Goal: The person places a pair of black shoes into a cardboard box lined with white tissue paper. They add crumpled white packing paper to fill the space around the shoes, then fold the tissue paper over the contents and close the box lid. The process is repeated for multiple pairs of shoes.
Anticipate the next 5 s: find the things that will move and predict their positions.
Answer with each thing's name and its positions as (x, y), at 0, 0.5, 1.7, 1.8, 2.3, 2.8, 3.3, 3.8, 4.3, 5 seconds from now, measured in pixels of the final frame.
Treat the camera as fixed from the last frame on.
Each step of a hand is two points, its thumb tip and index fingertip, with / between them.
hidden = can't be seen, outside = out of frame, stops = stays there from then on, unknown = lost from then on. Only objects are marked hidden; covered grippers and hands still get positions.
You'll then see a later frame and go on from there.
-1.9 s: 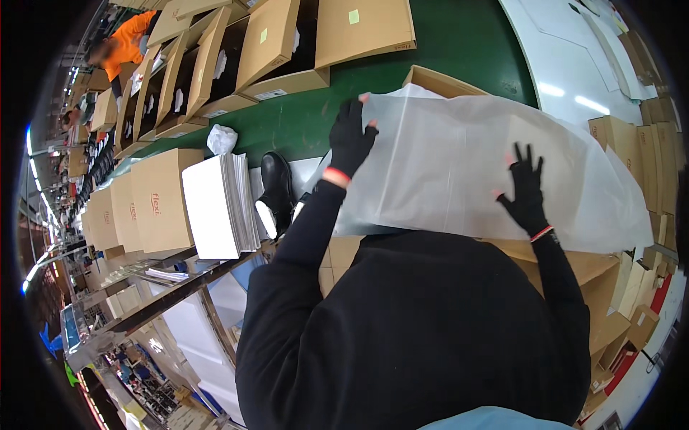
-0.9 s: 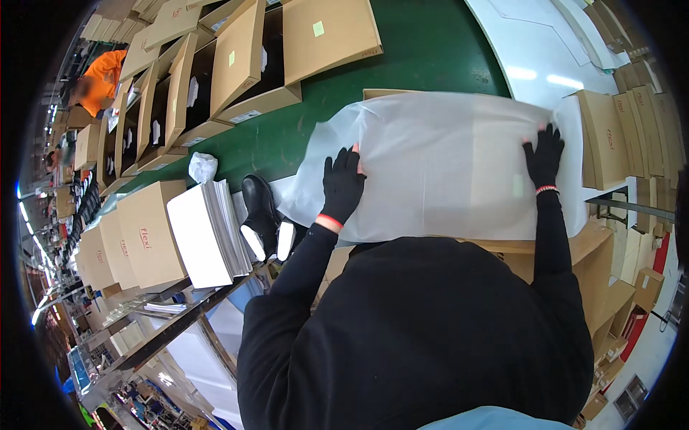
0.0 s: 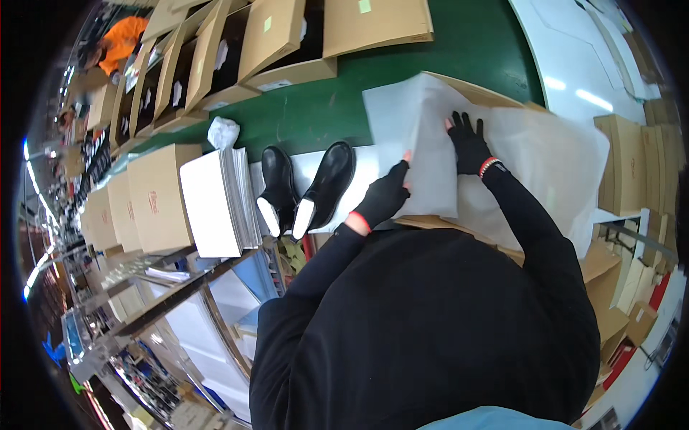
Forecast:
white tissue paper sheet: (479, 167) (483, 162) (522, 172) (519, 175) (498, 176) (492, 184) (492, 184) (492, 184) (492, 184) (498, 205)
black ankle boot: (277, 190) (277, 190) (480, 158) (480, 160) (444, 137) (448, 141) (448, 141) (448, 141) (437, 140) (472, 135)
crumpled white paper wad: (223, 132) (223, 132) (223, 132) (223, 132) (223, 132) (220, 130) (309, 130) (450, 230) (440, 220) (445, 222)
left hand: (407, 190)/(406, 153) (275, 241)/(254, 213) (424, 167)/(411, 138) (421, 168)/(412, 143) (412, 177)/(406, 155) (253, 123)/(244, 115) (288, 140)/(296, 116) (425, 231)/(449, 202) (415, 210)/(422, 203) (453, 136)/(443, 131)
right hand: (457, 164)/(449, 119) (446, 159)/(441, 130) (494, 154)/(481, 152) (486, 152)/(481, 147) (452, 138)/(437, 140) (466, 216)/(467, 209) (394, 213)/(419, 171) (435, 245)/(445, 178) (449, 159)/(441, 130) (487, 177)/(477, 150)

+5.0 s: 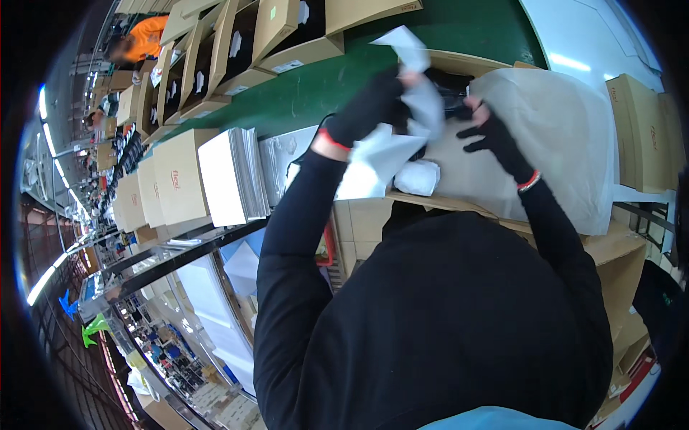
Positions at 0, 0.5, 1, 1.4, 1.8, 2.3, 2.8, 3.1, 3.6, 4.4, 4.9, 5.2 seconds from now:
white tissue paper sheet: (474, 156) (473, 146) (481, 130) (536, 145) stops
black ankle boot: (301, 163) (301, 163) (301, 163) (301, 163) (301, 163) (301, 163) (301, 163) (325, 147) (433, 140) (480, 165) stops
white divider sheet: (220, 178) (220, 178) (220, 178) (225, 188) (219, 187) (375, 118) (458, 134) (470, 120) stops
left hand: (409, 85)/(410, 87) (440, 204)/(435, 176) (390, 179)/(385, 172) (230, 187)/(213, 196) (212, 202)/(199, 208) (347, 137)/(335, 108) (438, 156)/(422, 119) (341, 159)/(327, 126) (425, 147)/(414, 108) (400, 140)/(391, 109) (397, 139)/(390, 110) (386, 142)/(382, 111)
right hand: (468, 131)/(461, 109) (470, 104)/(471, 63) (487, 126)/(487, 85) (473, 168)/(476, 130) (416, 170)/(413, 135) (473, 162)/(491, 136) (542, 178)/(562, 163) (537, 168)/(568, 149) (534, 169)/(562, 156) (567, 284)/(570, 277) (559, 289)/(565, 285) (561, 291)/(568, 288)

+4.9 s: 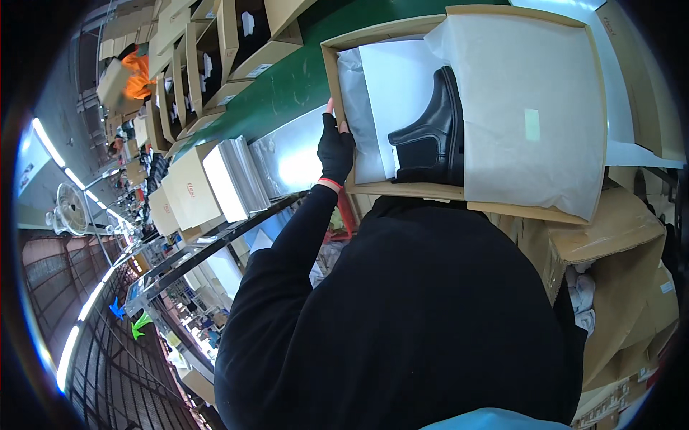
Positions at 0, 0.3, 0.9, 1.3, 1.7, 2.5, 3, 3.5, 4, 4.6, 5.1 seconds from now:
brown cardboard shoebox: (401, 113) (400, 109) (387, 113) (395, 94) stops
bunch of crumpled paper wads: hidden hidden (569, 320) (569, 320) (569, 320) (541, 296) (544, 287) (563, 303) (605, 338) (417, 158) (252, 104)
left hand: (344, 125)/(329, 100) (337, 128)/(324, 101) (334, 91)/(320, 65) (573, 268)/(595, 264) (558, 293)/(561, 257) (540, 265)/(533, 255) (550, 270)/(539, 266) (576, 295)/(567, 295) (609, 348)/(614, 335) (327, 220)/(320, 160) (224, 121)/(229, 116)
right hand: (574, 267)/(582, 262) (574, 271)/(584, 267) (557, 298)/(561, 304) (546, 326)/(541, 315) (551, 317)/(550, 313) (534, 307)/(532, 308) (530, 289)/(531, 290) (561, 316)/(560, 300) (589, 352)/(601, 349) (498, 230)/(542, 174) (229, 93)/(246, 70)

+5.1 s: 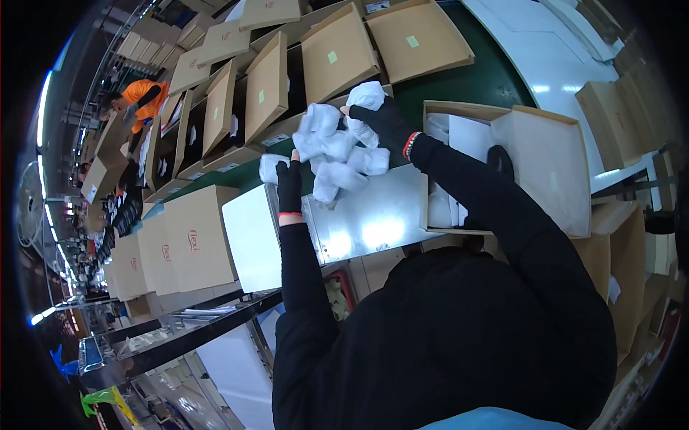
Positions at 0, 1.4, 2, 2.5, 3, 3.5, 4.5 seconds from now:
brown cardboard shoebox: (474, 167) (474, 167) (474, 167) (474, 167) (474, 167) (469, 168) (494, 158)
white tissue paper sheet: (538, 167) (538, 167) (535, 183) (470, 147) (461, 157) (467, 169) hidden
crumpled white paper wad: (366, 99) (486, 137) (490, 136) hidden hidden hidden hidden
left hand: (299, 152)/(291, 154) (491, 143)/(492, 123) (403, 234)/(392, 207) (407, 195)/(396, 171) (459, 221)/(443, 179) (446, 208)/(425, 185) (468, 200)/(444, 164)
right hand: (348, 114)/(358, 103) (543, 185)/(552, 179) (574, 201)/(578, 193) (410, 192)/(412, 134) (449, 177)/(444, 149) (470, 129)/(469, 110) (543, 186)/(543, 176)

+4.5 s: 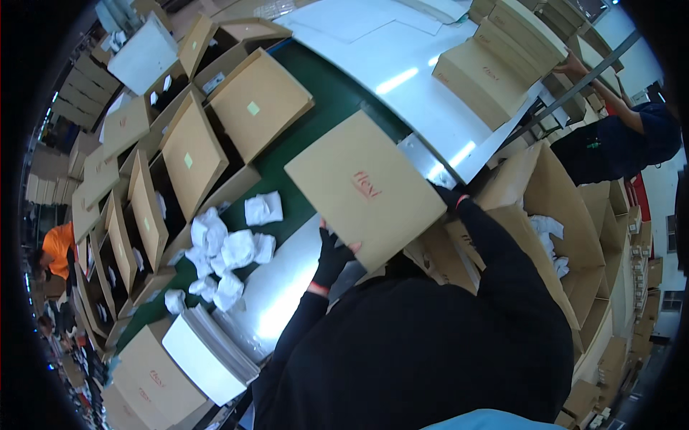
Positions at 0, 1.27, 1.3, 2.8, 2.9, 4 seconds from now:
brown cardboard shoebox: (365, 189) (475, 55) (475, 55) hidden hidden hidden
bunch of crumpled paper wads: (226, 249) (191, 279) (188, 278) (203, 274) stops
brown cardboard shoebox: (231, 145) (231, 145) (231, 145) (345, 169) (339, 169) (315, 215)
black ankle boot: hidden hidden hidden (292, 248) (282, 272) (267, 279)
black ankle boot: hidden hidden hidden (255, 227) (240, 256) (252, 298)
left hand: (357, 244)/(321, 220) (234, 260)/(226, 250) (230, 262)/(222, 251) (270, 287)/(246, 267) (274, 306)/(241, 295) outside
right hand: (432, 181)/(428, 171) (340, 74)/(331, 61) (320, 94)/(310, 81) (396, 214)/(382, 214) (396, 214)/(380, 215) (353, 232)/(344, 226)

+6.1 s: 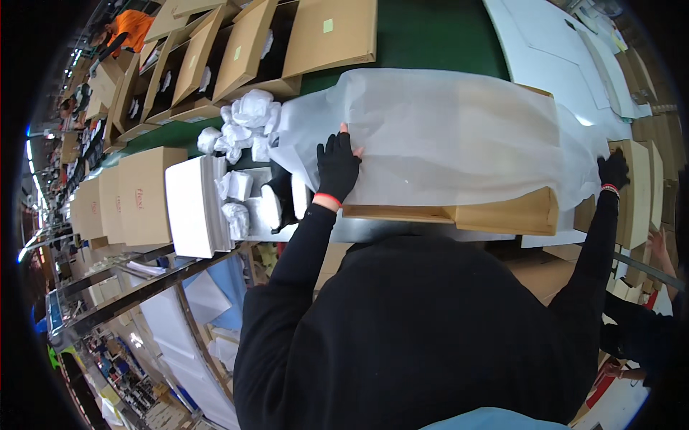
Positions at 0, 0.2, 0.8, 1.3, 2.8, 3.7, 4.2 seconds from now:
black ankle boot: (277, 199) (277, 199) (277, 199) (277, 199) (428, 160) (417, 153) (417, 153)
white tissue paper sheet: (441, 140) (465, 155) (461, 166) (452, 172) (478, 177) (467, 189) (467, 189)
crumpled white paper wad: hidden hidden (263, 148) (263, 148) (263, 148) (263, 148) (276, 127)
left hand: (357, 156)/(338, 131) (383, 168)/(362, 132) (378, 192)/(364, 147) (381, 192)/(364, 149) (363, 170)/(352, 145) (285, 163)/(277, 147) (271, 133)/(257, 124)
right hand: (592, 148)/(609, 143) (531, 144)/(558, 113) (452, 160)/(476, 128) (465, 171)/(461, 121) (444, 163)/(431, 161) (416, 203)/(410, 205) (408, 237)/(404, 216)

